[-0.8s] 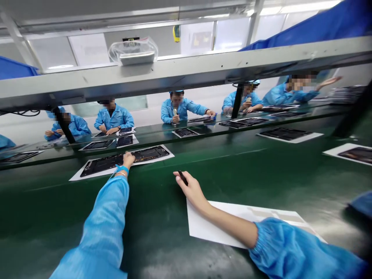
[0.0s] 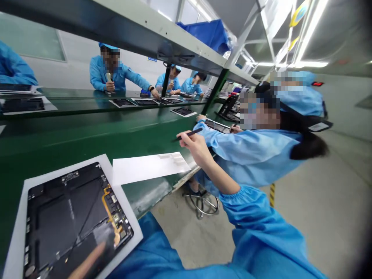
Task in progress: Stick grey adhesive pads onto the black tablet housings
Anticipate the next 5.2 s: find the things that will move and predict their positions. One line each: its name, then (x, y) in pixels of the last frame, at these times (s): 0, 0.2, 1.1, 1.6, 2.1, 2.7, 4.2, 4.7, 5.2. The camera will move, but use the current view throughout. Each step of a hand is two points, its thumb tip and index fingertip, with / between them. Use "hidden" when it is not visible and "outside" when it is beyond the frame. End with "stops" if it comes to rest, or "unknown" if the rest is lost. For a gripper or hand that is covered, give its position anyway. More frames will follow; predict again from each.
black tweezers: (189, 134) (192, 147) (187, 149) (200, 133) (105, 147) (97, 151) (99, 153) (97, 161) (97, 161)
black tablet housing on white paper: hidden (83, 209) (83, 209) (83, 209) (103, 221) (105, 218) stops
grey adhesive pad: hidden hidden (180, 160) (182, 142) (94, 165) (90, 170) (90, 171) (88, 173) (86, 173)
right hand: (180, 134)/(178, 137) (187, 146)/(185, 151) (182, 149)/(183, 155) (194, 132)/(190, 137) (95, 145)/(103, 152) (86, 153)/(100, 160) (88, 155)/(100, 162) (85, 165)/(90, 171) (84, 164)/(92, 171)

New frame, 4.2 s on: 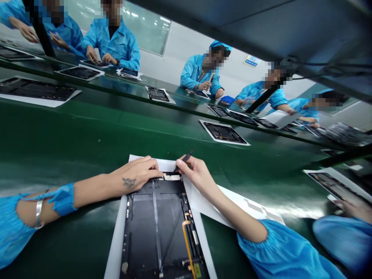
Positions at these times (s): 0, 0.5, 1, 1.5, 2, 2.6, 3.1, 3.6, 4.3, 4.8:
black tweezers: (185, 160) (182, 170) (184, 171) (197, 165) (201, 162) (162, 177) (176, 172) (184, 183) (187, 177) (203, 156)
black tablet housing on white paper: (160, 229) (160, 229) (160, 229) (159, 227) (159, 229) (159, 231) (158, 230) (158, 227) (158, 222) (135, 150)
left hand: (150, 174)/(163, 177) (150, 174)/(162, 178) (152, 173)/(161, 178) (152, 174)/(167, 179) (155, 176)/(171, 178) (150, 174)/(158, 180) (150, 177)/(158, 181) unknown
right hand: (176, 159)/(178, 169) (171, 169)/(169, 175) (173, 170)/(171, 177) (190, 162)/(189, 170) (193, 159)/(190, 166) (167, 177)/(167, 181) (180, 175)/(177, 178) (182, 182)/(172, 183) (187, 171)/(181, 176) (198, 149)/(191, 154)

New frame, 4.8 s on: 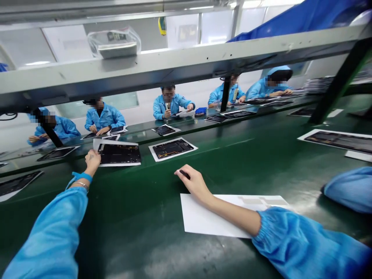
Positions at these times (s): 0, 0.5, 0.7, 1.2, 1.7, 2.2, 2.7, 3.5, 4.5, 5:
black tweezers: (184, 174) (183, 176) (183, 175) (203, 147) (313, 188) (300, 191) (299, 194) (180, 183) (173, 185) (173, 186)
black tablet housing on white paper: (100, 209) (63, 179) stops
black tablet housing on white paper: (173, 148) (168, 149) (166, 149) (164, 178) (160, 243) (170, 235) (170, 235) (172, 275) (169, 264) (171, 267)
grey adhesive pad: hidden hidden hidden hidden hidden (283, 209) (282, 212) (170, 200) (168, 205) (168, 205)
right hand: (177, 171)/(175, 176) (176, 174)/(173, 178) (175, 173)/(173, 176) (200, 135)/(191, 148) (299, 186)/(292, 191) (288, 189)/(286, 197) (288, 191)/(289, 200) (173, 181)/(175, 186) (164, 184)/(173, 194) (164, 185)/(174, 195)

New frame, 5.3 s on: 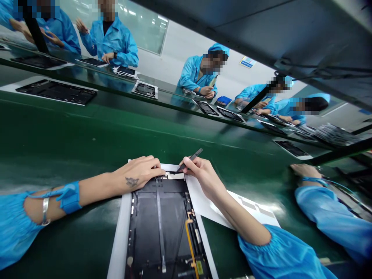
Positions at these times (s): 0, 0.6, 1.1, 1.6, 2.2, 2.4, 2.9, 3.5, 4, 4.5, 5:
black tweezers: (189, 160) (192, 164) (185, 171) (185, 171) (193, 168) (200, 167) (201, 167) (204, 165) (173, 173) (165, 180) (183, 188)
left hand: (151, 172)/(164, 175) (152, 172)/(165, 177) (152, 172)/(164, 177) (152, 172)/(163, 177) (155, 173)/(161, 180) (156, 174)/(168, 179) (153, 174)/(171, 180) (154, 173)/(171, 178) (156, 175)/(168, 179) (153, 177)/(164, 182) (154, 177)/(166, 179)
right hand: (183, 157)/(183, 169) (183, 161)/(180, 168) (175, 171)/(171, 175) (175, 171)/(171, 175) (184, 166)/(180, 174) (196, 161)/(192, 169) (194, 163)/(190, 171) (198, 161)/(191, 166) (174, 172)/(173, 177) (172, 176)/(170, 180) (182, 185)/(172, 183)

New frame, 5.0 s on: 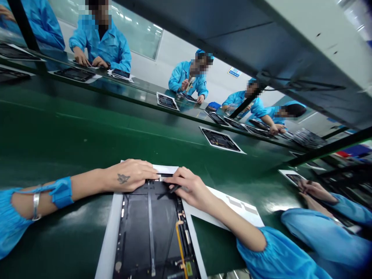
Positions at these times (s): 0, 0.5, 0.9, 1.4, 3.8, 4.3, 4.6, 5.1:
black tweezers: (174, 188) (184, 185) (166, 174) (172, 179) hidden (245, 142) (301, 161) (268, 197)
black tablet housing on white paper: (153, 231) (153, 229) (153, 231) (153, 231) hidden hidden (73, 97) (73, 97)
black tablet housing on white paper: (221, 139) (221, 139) (221, 139) (221, 139) hidden hidden hidden (132, 204)
right hand: (173, 185)/(164, 183) (180, 184)/(172, 185) (163, 176)/(161, 181) (169, 178)/(159, 180) unknown

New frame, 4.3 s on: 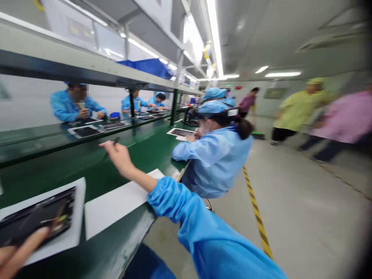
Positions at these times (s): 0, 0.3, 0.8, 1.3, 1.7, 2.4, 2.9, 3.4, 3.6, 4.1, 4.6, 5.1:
black tweezers: (112, 149) (130, 144) (151, 167) (148, 167) (148, 167) (140, 162) (64, 206) (69, 204) stops
grey adhesive pad: hidden hidden hidden (145, 181) (145, 181) (130, 179) (57, 236) (66, 233) stops
right hand: (105, 140)/(100, 146) (122, 142)/(122, 144) (146, 168)/(148, 172) (143, 168)/(147, 173) (143, 168)/(147, 173) (134, 162)/(137, 166) (46, 211)/(66, 213) (53, 211)/(77, 213) (53, 212)/(77, 213) (52, 212)/(77, 213) (51, 213)/(76, 212) (52, 215)/(67, 217)

